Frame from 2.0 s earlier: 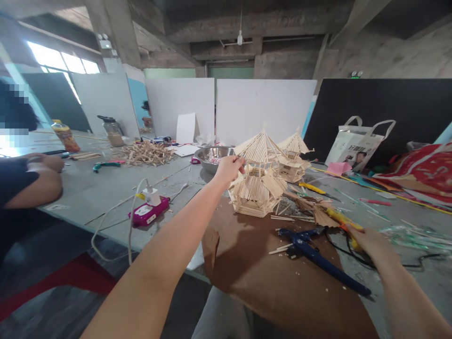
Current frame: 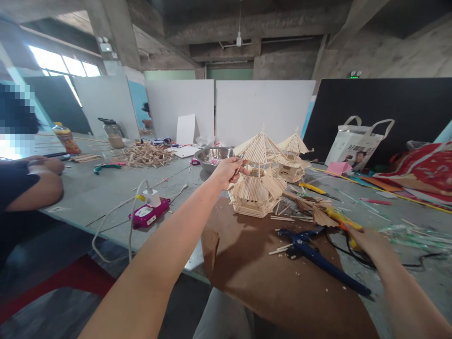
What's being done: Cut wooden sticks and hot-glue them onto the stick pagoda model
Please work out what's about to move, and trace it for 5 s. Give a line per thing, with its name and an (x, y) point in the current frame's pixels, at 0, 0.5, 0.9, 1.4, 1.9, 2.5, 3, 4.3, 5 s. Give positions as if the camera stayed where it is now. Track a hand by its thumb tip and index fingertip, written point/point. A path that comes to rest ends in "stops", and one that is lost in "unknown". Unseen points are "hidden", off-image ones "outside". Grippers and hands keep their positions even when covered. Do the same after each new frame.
blue-handled cutter: (313, 253) (313, 253) (313, 253) (313, 253) (309, 250) (316, 218) (337, 205) (305, 223) (300, 226)
thin wooden stick: (244, 167) (244, 167) (245, 167) (243, 166) (298, 199) (291, 203) (295, 210) (293, 208) (294, 211)
left hand: (244, 160)/(248, 163) (244, 160)/(249, 163) (244, 160)/(247, 165) (241, 163)/(243, 169) (292, 206)/(292, 216) (286, 210)/(288, 218) (293, 216)/(290, 224) (287, 214)/(286, 225) (286, 219)/(285, 230)
right hand: (344, 221)/(352, 236) (344, 222)/(352, 237) (344, 221)/(353, 236) (349, 220)/(357, 230) (318, 254)/(324, 249) (320, 229)/(323, 227) (338, 219)/(342, 233) (313, 238)/(306, 213) (306, 240)/(301, 217)

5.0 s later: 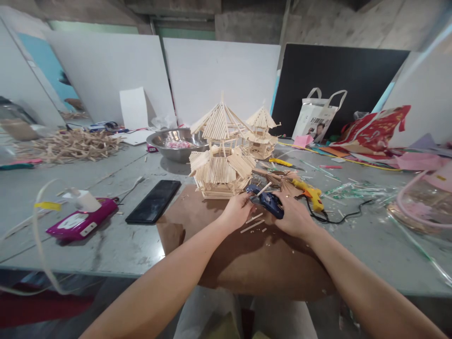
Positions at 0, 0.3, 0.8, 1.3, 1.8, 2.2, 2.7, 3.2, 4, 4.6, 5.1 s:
blue-handled cutter: (270, 202) (270, 203) (269, 203) (269, 203) (270, 203) (270, 203) (270, 203) (270, 203) (270, 204) (272, 204) (284, 190)
thin wooden stick: (261, 191) (262, 192) (262, 192) (262, 192) (262, 192) (262, 192) (264, 192) (265, 192) (267, 193) (267, 194) (277, 182)
left hand: (254, 200)/(254, 212) (254, 200)/(252, 211) (255, 200)/(253, 211) (255, 200)/(253, 211) (256, 200)/(254, 210) (257, 199)/(253, 212) (258, 201)/(254, 212) (253, 201)/(254, 200) (251, 202)/(254, 205) (263, 203)/(261, 212) (251, 197)/(259, 192)
right hand: (274, 216)/(269, 195) (274, 216)/(269, 198) (278, 215)/(270, 200) (275, 215)/(271, 204) (277, 215)/(274, 208) (276, 214)/(270, 201) (277, 215)/(269, 196) (276, 216)/(269, 196) (274, 216)/(267, 198) (276, 215)/(269, 196) (283, 205)/(280, 187)

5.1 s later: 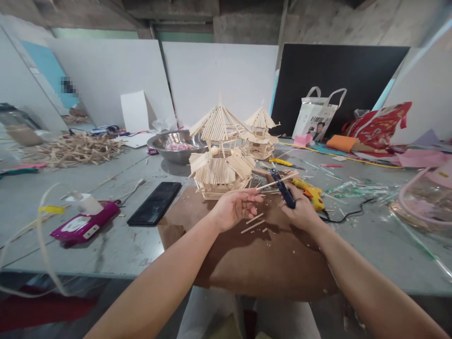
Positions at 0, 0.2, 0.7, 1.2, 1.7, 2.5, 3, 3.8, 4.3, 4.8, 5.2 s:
blue-handled cutter: (285, 190) (286, 190) (285, 190) (285, 191) (285, 191) (273, 201) (271, 203) stops
thin wooden stick: (276, 182) (276, 181) (277, 182) (277, 182) (276, 182) (269, 190) (267, 192) stops
left hand: (250, 197)/(259, 192) (252, 197)/(259, 193) (251, 193)/(254, 201) (253, 196)/(254, 183) (253, 196)/(257, 187) (259, 202)/(260, 197) (252, 204)/(258, 202) (260, 203)/(263, 209) (257, 202)/(262, 205) (263, 203)/(260, 214) (261, 205)/(259, 214)
right hand: (284, 205)/(279, 187) (284, 204)/(280, 188) (284, 205)/(280, 187) (283, 204)/(280, 186) (283, 205)/(279, 186) (278, 214)/(270, 194) (274, 217)/(266, 196) (280, 217)/(268, 195) (278, 215)/(269, 194) (281, 215)/(269, 194) (280, 218)/(266, 197)

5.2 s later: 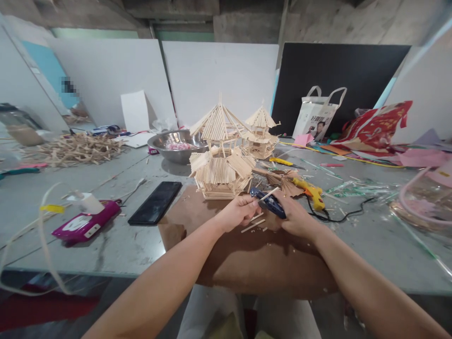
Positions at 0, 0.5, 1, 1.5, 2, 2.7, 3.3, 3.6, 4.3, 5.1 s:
blue-handled cutter: (272, 204) (272, 207) (272, 208) (271, 204) (272, 205) (273, 201) (279, 213) (277, 221) stops
thin wooden stick: (268, 195) (268, 197) (268, 196) (267, 192) (269, 195) (259, 186) (266, 202) (263, 205) (263, 205) (195, 144)
left hand: (261, 204)/(259, 213) (259, 208)/(255, 218) (258, 207)/(256, 216) (261, 201)/(258, 209) (256, 204)/(261, 204) (254, 194)/(253, 206) (259, 206)/(254, 214) (260, 207)/(254, 212) (260, 207)/(262, 205) (197, 141)/(198, 148)
right hand: (280, 217)/(266, 197) (277, 218)/(267, 199) (276, 220)/(267, 203) (276, 216)/(270, 207) (277, 219)/(264, 200) (274, 212)/(270, 194) (271, 203)/(270, 188) (268, 204)/(270, 208) (269, 207)/(262, 206) (292, 191)/(289, 191)

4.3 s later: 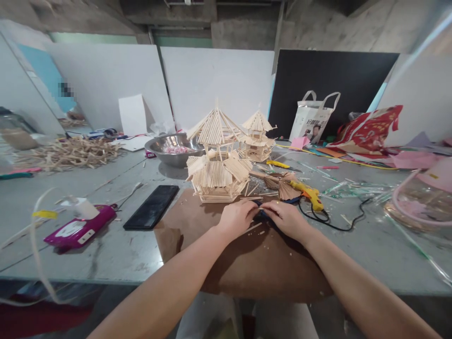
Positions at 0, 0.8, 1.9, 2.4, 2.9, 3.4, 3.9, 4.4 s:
yellow hot glue gun: (307, 192) (307, 192) (307, 192) (306, 196) (308, 188) (307, 183) (318, 178) (287, 127)
thin wooden stick: (260, 208) (192, 149) (201, 150) (202, 150) (200, 147) (200, 145) (197, 146) (191, 137)
left hand: (258, 210)/(259, 209) (194, 145)/(195, 153) (199, 142)/(200, 148) (200, 142)/(201, 147) (199, 141)/(200, 147) (200, 140)/(199, 147) (199, 141)/(197, 147) (187, 137)/(193, 146)
right hand: (266, 211)/(259, 210) (289, 194)/(286, 194) (309, 188)/(310, 190) (307, 202)/(317, 207) (306, 194)/(313, 197) (300, 195)/(305, 191) (302, 188)/(306, 187) (291, 151)/(289, 154)

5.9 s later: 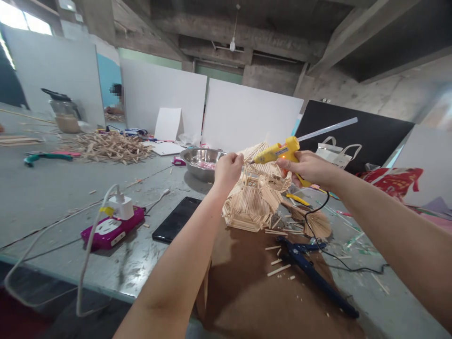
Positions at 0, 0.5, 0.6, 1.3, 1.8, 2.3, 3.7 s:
left hand: (241, 155)/(241, 166) (241, 155)/(242, 167) (242, 156)/(242, 167) (245, 163)/(244, 174) (246, 165)/(246, 176) (247, 165)/(247, 175) (243, 170)/(247, 176)

